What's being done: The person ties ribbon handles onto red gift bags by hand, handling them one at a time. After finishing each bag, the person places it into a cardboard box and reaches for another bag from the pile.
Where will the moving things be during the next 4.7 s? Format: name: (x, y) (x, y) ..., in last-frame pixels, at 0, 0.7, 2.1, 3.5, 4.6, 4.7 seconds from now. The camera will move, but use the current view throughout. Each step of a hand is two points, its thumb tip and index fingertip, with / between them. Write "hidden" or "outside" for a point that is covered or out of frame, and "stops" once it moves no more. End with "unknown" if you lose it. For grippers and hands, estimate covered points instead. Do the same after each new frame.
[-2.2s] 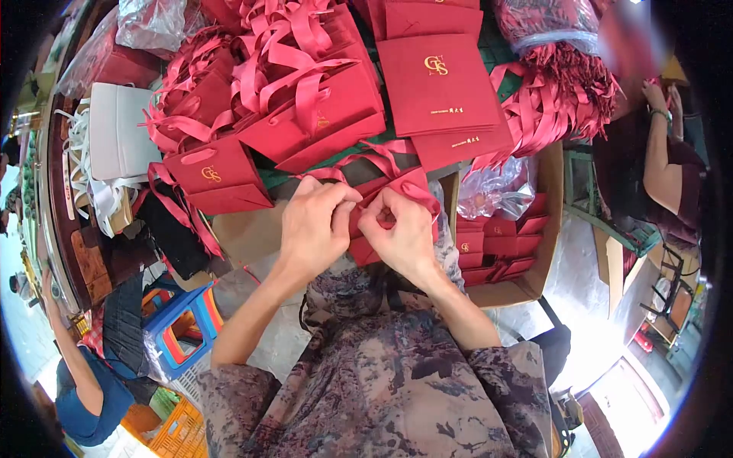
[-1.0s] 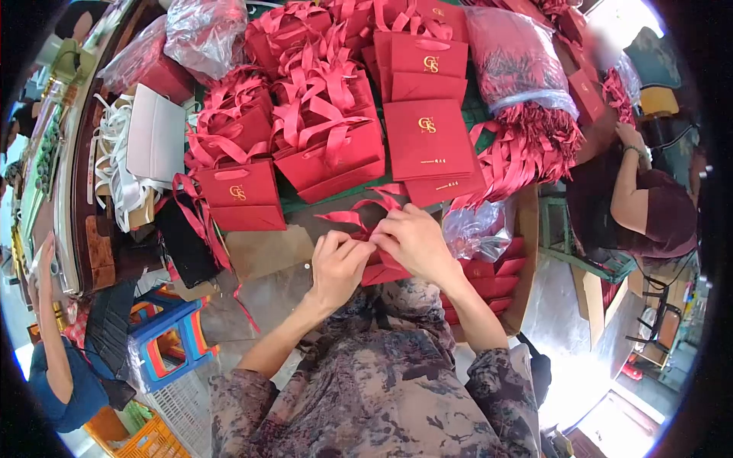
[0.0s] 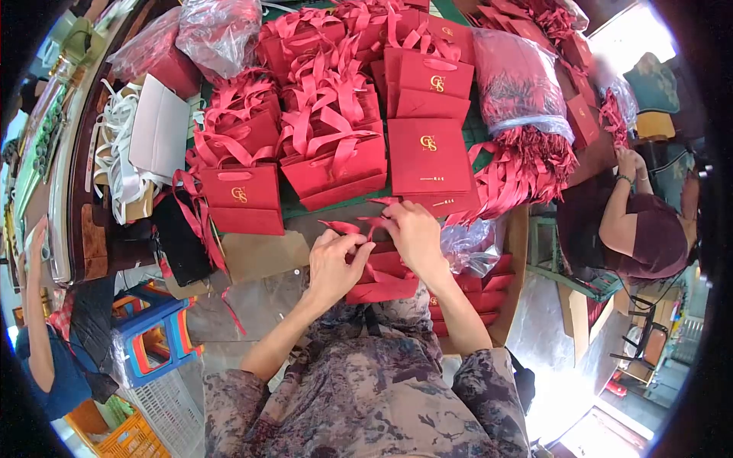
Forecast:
red gift bag with gold logo: (381, 273) (385, 273) (401, 279) (436, 97) stops
red gift bag with gold logo: (429, 156) (429, 156) (429, 156) (433, 162) (387, 240) (385, 242)
red ribbon handle: (389, 281) (393, 279) (432, 211) hidden hidden hidden
left hand: (370, 246)/(363, 243) (381, 247)/(378, 237) (378, 267)/(382, 249) (444, 173)/(438, 135) (377, 221)/(377, 212) (375, 220)/(382, 206)
right hand: (386, 222)/(390, 215) (385, 232)/(382, 225) (457, 189)/(454, 175) (457, 251)/(465, 244) (405, 231)/(407, 223) (404, 226)/(406, 220)

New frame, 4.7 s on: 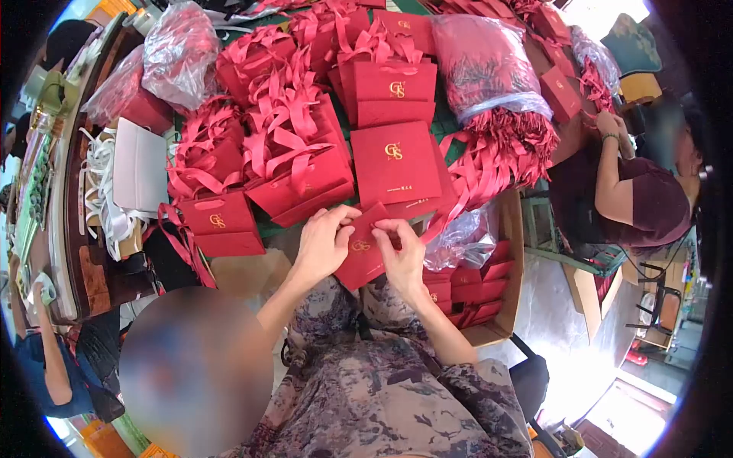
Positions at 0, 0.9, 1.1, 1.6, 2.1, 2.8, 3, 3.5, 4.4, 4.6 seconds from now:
red gift bag with gold logo: (362, 248) (366, 247) (367, 254) (378, 264) (374, 265) (346, 254) (349, 263) (330, 274) (334, 288) (343, 269)
red ribbon handle: (433, 230) (432, 224) (429, 228) hidden hidden (381, 246) (378, 246) (364, 263) (343, 267) (364, 257)
left hand: (347, 229)/(352, 214) (349, 232)/(360, 218) (359, 240)/(361, 229) (376, 261)/(377, 257) (365, 265)/(365, 263) (336, 229)/(330, 226) (341, 235)/(334, 220) (361, 292)/(362, 286) (314, 300)/(308, 293) (313, 269)/(310, 263)
right hand: (378, 231)/(379, 225) (373, 230)/(380, 227) (375, 240)/(380, 232) (381, 249)/(374, 244) (369, 256)/(370, 250) (409, 274)/(416, 264) (396, 271)/(391, 269) (368, 274)/(363, 273) (339, 278)/(332, 271) (356, 270)/(352, 262)

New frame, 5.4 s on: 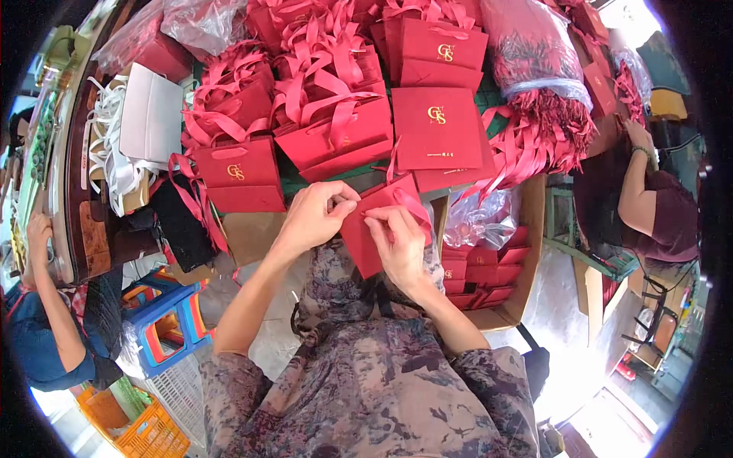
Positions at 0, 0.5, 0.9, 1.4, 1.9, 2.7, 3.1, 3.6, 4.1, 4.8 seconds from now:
red gift bag with gold logo: (380, 226) (380, 225) (382, 219) (384, 222) (386, 216) (382, 227) (390, 230) (394, 235) (395, 233) (401, 236)
red ribbon handle: (412, 205) (411, 205) (409, 201) (411, 204) (409, 200) (394, 220) (397, 239) (395, 227) (396, 225) (404, 230)
left hand: (352, 203)/(352, 200) (350, 205)/(352, 202) (348, 205)/(347, 201) (354, 206)/(358, 205) (354, 207)/(356, 203) (366, 219)/(366, 208) (369, 239)/(380, 231) (375, 210)/(366, 197) (371, 198)/(371, 198) (397, 201)/(389, 194)
right hand: (369, 222)/(373, 215) (367, 218)/(371, 212) (366, 214)/(369, 209) (371, 221)/(372, 214) (367, 215)/(372, 210) (394, 218)/(393, 204) (377, 219)/(380, 213) (377, 185)/(372, 190) (390, 183)/(399, 179) (397, 188)/(398, 181)

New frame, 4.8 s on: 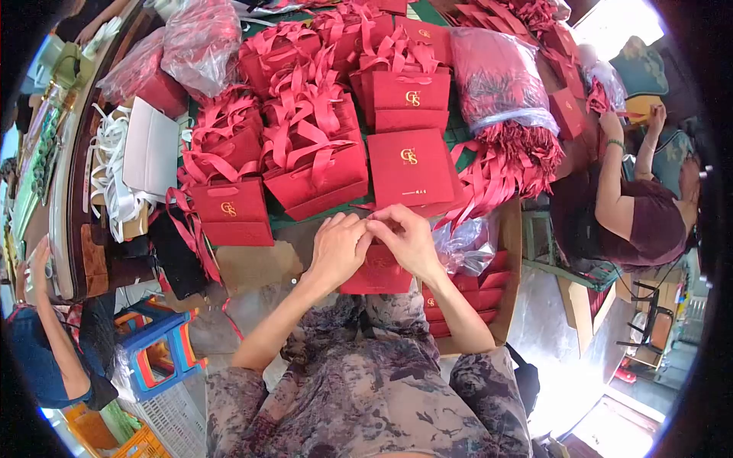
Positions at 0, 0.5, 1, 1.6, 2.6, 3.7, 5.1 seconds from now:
red gift bag with gold logo: (377, 266) (386, 260) (298, 272) (339, 267) (347, 257) (360, 252) (365, 266)
red ribbon handle: (379, 260) (411, 196) (324, 226) (339, 219) (346, 210) (352, 212) (355, 219)
red ribbon handle: hidden hidden (371, 209) (392, 230) (411, 266) (417, 261) (404, 264)
left hand: (372, 234)/(365, 228) (366, 274)/(366, 250) (286, 306)/(283, 293) (357, 275)/(354, 243) (337, 241)/(345, 230) (357, 245)/(366, 236) (373, 262)/(370, 259)
right hand: (372, 223)/(373, 217) (426, 162)/(421, 167) (380, 221)/(379, 210) (392, 234)/(395, 229) (372, 256)/(372, 246) (371, 247)/(370, 254) (381, 216)/(378, 215)

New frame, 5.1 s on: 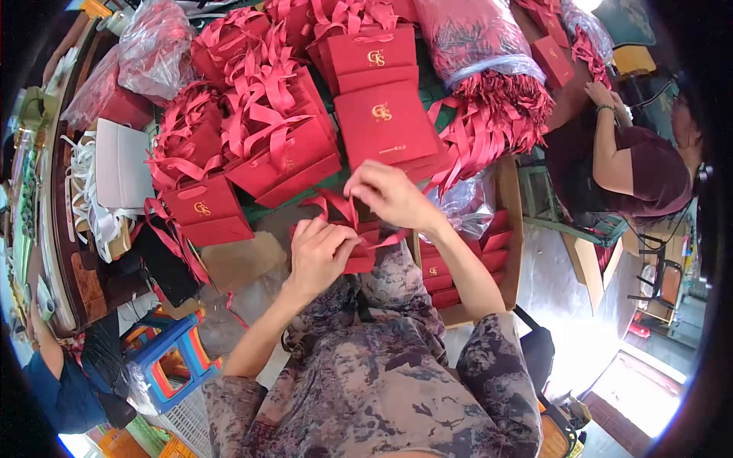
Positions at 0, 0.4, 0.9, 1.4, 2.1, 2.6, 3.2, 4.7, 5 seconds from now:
red gift bag with gold logo: (347, 246) (337, 238) (327, 253) (315, 259) (318, 256) (320, 255) (324, 256) (320, 253) (321, 247)
red ribbon handle: (329, 198) (317, 190) (304, 207) (298, 212) (304, 204) (306, 203) (306, 198) (320, 205) (324, 201)
red ribbon handle: (388, 239) (369, 230) (364, 229) (327, 245) (328, 256) (333, 261) (333, 260) (341, 284) (338, 291)
left hand: (355, 241)/(351, 239) (335, 218)/(327, 215) (341, 254)/(340, 240) (324, 275)/(313, 259) (290, 261)/(288, 247) (291, 250)/(287, 246) (295, 243)/(299, 238) (313, 272)/(319, 259) (318, 263)/(316, 250)
right hand: (355, 190)/(353, 190) (383, 238)/(389, 223) (364, 228)/(362, 235) (338, 270)/(340, 250) (318, 255)/(318, 248) (319, 253)/(319, 246) (317, 251)/(320, 247) (319, 248)/(321, 244) (314, 240)/(318, 236)

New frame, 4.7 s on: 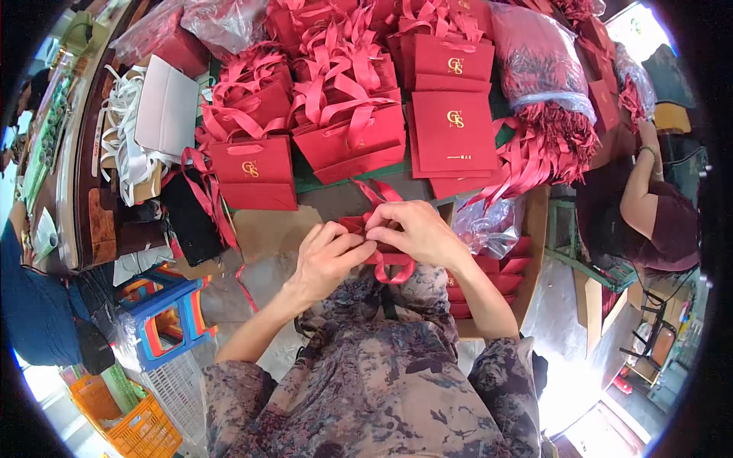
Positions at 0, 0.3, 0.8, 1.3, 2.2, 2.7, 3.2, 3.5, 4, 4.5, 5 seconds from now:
red gift bag with gold logo: (372, 238) (373, 233) (374, 241) (379, 235) (392, 245) (439, 150) (461, 61) (462, 75) stops
red gift bag with gold logo: (455, 132) (455, 132) (455, 132) (455, 132) (455, 132) (455, 132) (440, 141) (435, 152) (419, 206) (368, 218) (379, 219)
red ribbon handle: (393, 273) (387, 279) (377, 255) (380, 255) (422, 185) (461, 85) (460, 24) (466, 35) (474, 35) stops
red ribbon handle: hidden hidden hidden hidden hidden hidden hidden hidden hidden (521, 182) (445, 197)
left hand: (358, 257)/(370, 245) (366, 248)/(368, 235) (366, 218)/(361, 212) (374, 210)/(372, 202) (382, 257)/(365, 214) (422, 143)/(422, 110) (446, 54)/(441, 39) (440, 66)/(417, 28) (444, 193)/(451, 169) (370, 196)/(370, 178) (388, 209)/(374, 179)
right hand: (373, 233)/(374, 230) (368, 225)/(371, 221) (420, 176)/(415, 171) (390, 193)/(392, 189) (441, 158)/(437, 159) (487, 157)/(507, 136) (477, 163)/(500, 152) (479, 176)/(496, 170) (467, 222)/(475, 216) (516, 179)/(517, 184) (427, 217)/(426, 214)

